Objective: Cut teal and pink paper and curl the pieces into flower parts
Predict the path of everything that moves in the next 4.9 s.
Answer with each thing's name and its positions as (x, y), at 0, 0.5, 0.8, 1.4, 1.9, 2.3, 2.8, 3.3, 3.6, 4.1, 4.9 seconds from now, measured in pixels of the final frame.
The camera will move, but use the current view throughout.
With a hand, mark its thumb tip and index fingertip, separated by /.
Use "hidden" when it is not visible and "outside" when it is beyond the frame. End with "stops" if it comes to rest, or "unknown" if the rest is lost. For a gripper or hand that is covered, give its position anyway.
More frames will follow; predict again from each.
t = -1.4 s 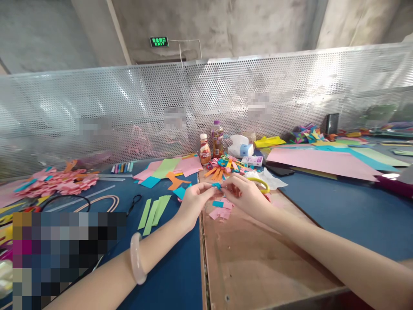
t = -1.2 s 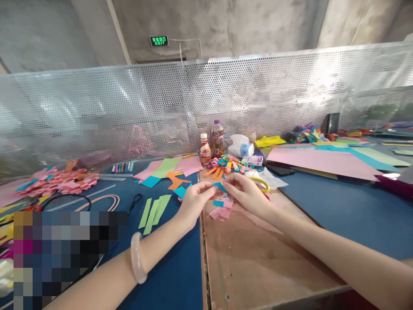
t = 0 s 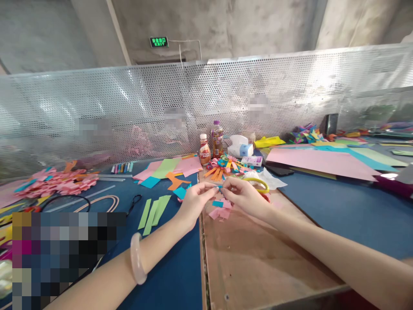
right hand: (223, 191)/(227, 196) (223, 190)/(225, 196) (226, 188)/(222, 189) (225, 188)/(221, 191) (224, 190)/(221, 192) (223, 189)/(221, 190) (224, 189)/(221, 191) (223, 189)/(220, 184) (222, 188)/(219, 186) (226, 180)/(224, 184) (222, 189)/(219, 192)

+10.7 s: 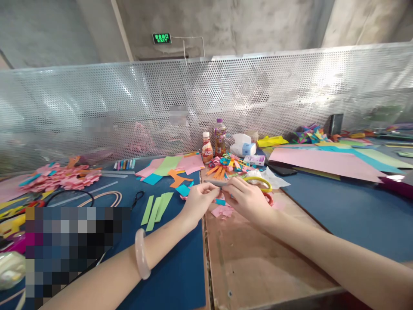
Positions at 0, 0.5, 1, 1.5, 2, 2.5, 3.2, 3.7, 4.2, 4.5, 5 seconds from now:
right hand: (226, 191)/(227, 196) (225, 193)/(223, 192) (228, 190)/(226, 195) (228, 191)/(229, 196) (226, 194)/(228, 197) (225, 199)/(224, 197) (227, 191)/(219, 187) (225, 187)/(227, 195) (227, 190)/(228, 194) (227, 190)/(226, 193) (226, 190)/(224, 192)

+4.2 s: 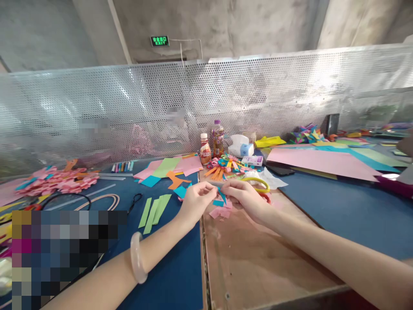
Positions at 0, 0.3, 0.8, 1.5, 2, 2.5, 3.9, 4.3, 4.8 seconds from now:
left hand: (217, 190)/(218, 195) (217, 188)/(218, 193) (217, 187)/(217, 189) stops

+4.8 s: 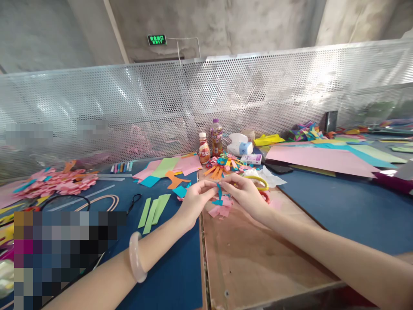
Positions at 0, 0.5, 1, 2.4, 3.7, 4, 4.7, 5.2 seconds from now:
right hand: (223, 183)/(221, 187) (223, 184)/(220, 187) (223, 185)/(220, 187) (225, 191)/(223, 196) (221, 183)/(224, 193) (219, 188)/(223, 194) (221, 189)/(222, 193) (221, 188)/(221, 191)

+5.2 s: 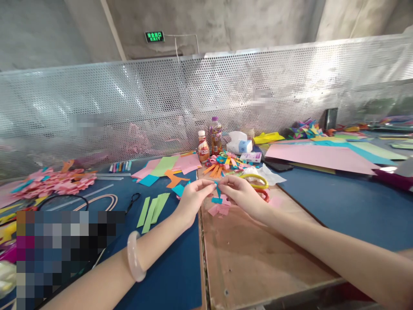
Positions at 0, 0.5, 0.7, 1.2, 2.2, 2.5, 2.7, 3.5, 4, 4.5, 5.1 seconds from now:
small teal paper piece: (218, 188) (218, 188) (218, 188) (217, 187) (217, 191) (217, 192) (217, 191) (219, 181) (220, 182) (223, 179) (222, 179)
left hand: (216, 185)/(217, 185) (216, 185)/(217, 185) (215, 185)/(216, 184) (212, 183)/(220, 190) (217, 187)/(218, 195) (219, 186)/(218, 196) (218, 187)/(219, 197) (218, 185)/(218, 193) (220, 187)/(221, 191) (222, 192)/(221, 190) (221, 192)/(219, 190)
right hand: (220, 187)/(220, 190) (222, 188)/(220, 191) (222, 187)/(220, 190) (223, 190)/(219, 191) (222, 195)/(221, 196) (222, 194)/(220, 195) (223, 195)/(219, 194) (223, 179)/(223, 179) (221, 183)/(227, 191) stops

